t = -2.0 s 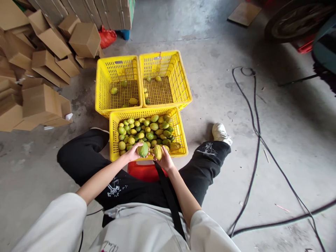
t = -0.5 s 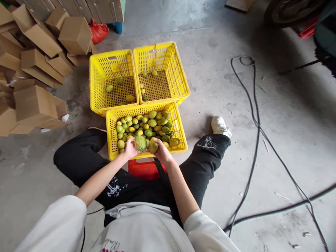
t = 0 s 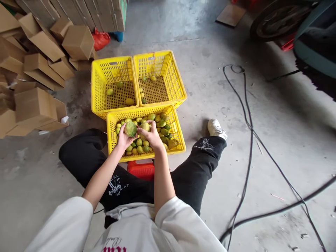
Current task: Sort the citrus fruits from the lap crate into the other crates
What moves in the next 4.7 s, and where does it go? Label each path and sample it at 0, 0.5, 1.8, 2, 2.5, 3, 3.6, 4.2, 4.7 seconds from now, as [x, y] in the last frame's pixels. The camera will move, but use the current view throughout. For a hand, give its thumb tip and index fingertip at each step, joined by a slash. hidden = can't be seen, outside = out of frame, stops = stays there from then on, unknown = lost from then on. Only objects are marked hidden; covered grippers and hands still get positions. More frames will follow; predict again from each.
oblong yellow citrus fruit: [145, 127] [147, 131] [141, 136] [141, 136] [144, 133] [148, 137] [149, 133] stops
right hand: [138, 129]/[146, 123] [146, 130]/[149, 125] [144, 131]/[145, 128] [142, 132]/[144, 128] [148, 130]/[147, 125] [148, 129]/[148, 128] [149, 129]/[151, 124] [148, 129]/[150, 122] [150, 131]/[149, 124]

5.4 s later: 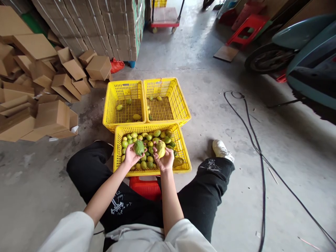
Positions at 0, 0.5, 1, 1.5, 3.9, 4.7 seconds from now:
rough green citrus fruit: [139, 148] [138, 147] [137, 146] [138, 146] [130, 116] [130, 116]
oblong yellow citrus fruit: [161, 149] [162, 150] [163, 154] [160, 152] [163, 102] [163, 102]
left hand: [135, 143]/[140, 139] [136, 142]/[141, 140] [134, 142]/[140, 141] [134, 142]/[138, 139] [129, 129]/[132, 118] [127, 148]/[127, 141]
right hand: [164, 147]/[160, 142] [162, 148]/[161, 142] [164, 149]/[161, 146] [166, 147]/[160, 143] [170, 159]/[170, 156] [147, 153]/[144, 149]

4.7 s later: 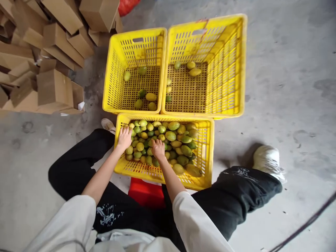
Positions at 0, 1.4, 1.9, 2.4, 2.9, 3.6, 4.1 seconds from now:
large light green citrus fruit: hidden [137, 146] [151, 156] [154, 189] [140, 198] [142, 184] [148, 159]
small yellow-green citrus fruit: hidden [160, 152] [170, 159] [183, 187] [176, 209] [169, 190] [169, 167]
left hand: [130, 138]/[131, 129] [141, 144]/[137, 141] [146, 148]/[154, 147] [154, 194]/[155, 169] [128, 188]/[143, 185] [131, 175]/[142, 173] [137, 154]/[145, 146]
right hand: [154, 145]/[152, 139] [154, 149]/[159, 147] [180, 159]/[171, 149] [181, 190]/[184, 173] [179, 211]/[177, 193] [170, 193]/[166, 170] [172, 166]/[169, 153]

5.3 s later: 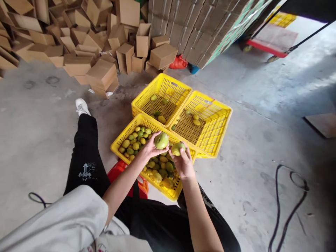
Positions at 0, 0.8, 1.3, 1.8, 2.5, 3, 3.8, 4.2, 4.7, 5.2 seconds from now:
large light green citrus fruit: hidden [162, 141] [158, 138] [155, 136] [160, 138] [161, 142] [167, 142] [165, 142] [161, 140] [156, 136]
small yellow-green citrus fruit: [178, 148] [179, 147] [177, 146] [174, 144] [176, 142] [180, 150] [182, 150] [183, 148] [185, 149] [181, 149]
right hand: [181, 148]/[182, 144] [184, 148]/[183, 143] [181, 142]/[180, 139] [180, 142]/[178, 139] [181, 135]/[176, 135] [181, 146]/[180, 145] [179, 145]/[180, 145] [188, 147]/[186, 143] [188, 142]/[186, 142] [182, 144]/[182, 144]

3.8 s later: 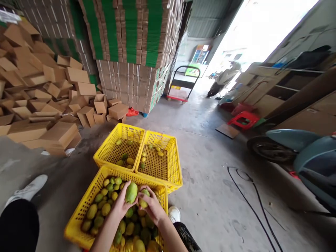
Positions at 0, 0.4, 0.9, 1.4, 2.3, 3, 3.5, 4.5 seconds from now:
large light green citrus fruit: [131, 193] [129, 193] [125, 192] [118, 190] [123, 193] [120, 192] [120, 191] [125, 195]
small yellow-green citrus fruit: [144, 198] [145, 194] [148, 194] [145, 195] [142, 200] [142, 196] [144, 193] [140, 192]
left hand: [131, 180]/[133, 184] [134, 184]/[130, 185] [124, 183]/[130, 185] [121, 180]/[123, 183] [125, 182]/[128, 186] [119, 180]/[125, 183] [121, 180]/[120, 182] [128, 186]/[128, 185]
right hand: [139, 194]/[142, 191] [148, 191]/[147, 186] [148, 185]/[148, 185] [142, 190]/[145, 189] [138, 196]/[139, 195] [141, 189]/[140, 187] [146, 187]/[144, 185] [141, 189]/[139, 185]

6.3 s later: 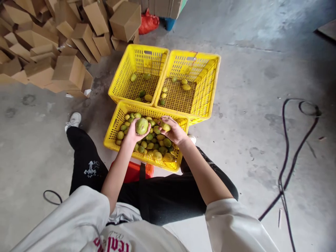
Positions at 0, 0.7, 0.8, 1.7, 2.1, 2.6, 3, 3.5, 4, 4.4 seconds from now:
small yellow-green citrus fruit: [165, 125] [167, 123] [165, 122] [159, 119] [161, 118] [158, 121] [160, 121] [154, 118] [156, 117] [156, 120]
left hand: [141, 117]/[144, 118] [142, 119]/[144, 119] [141, 118]/[143, 119] [142, 117]/[145, 117] [143, 115]/[145, 117] [144, 115]/[142, 116] [146, 115]/[147, 117] [144, 116]/[144, 118] [144, 115]/[143, 115] [133, 112]/[142, 115]
right hand: [162, 120]/[163, 118] [170, 115]/[167, 116] [168, 114]/[165, 115] [161, 115]/[160, 114] [160, 111]/[162, 113] [157, 115]/[158, 115] [160, 118]/[159, 115] [150, 116]/[152, 114] [156, 114]/[158, 111] [153, 119]/[156, 114]

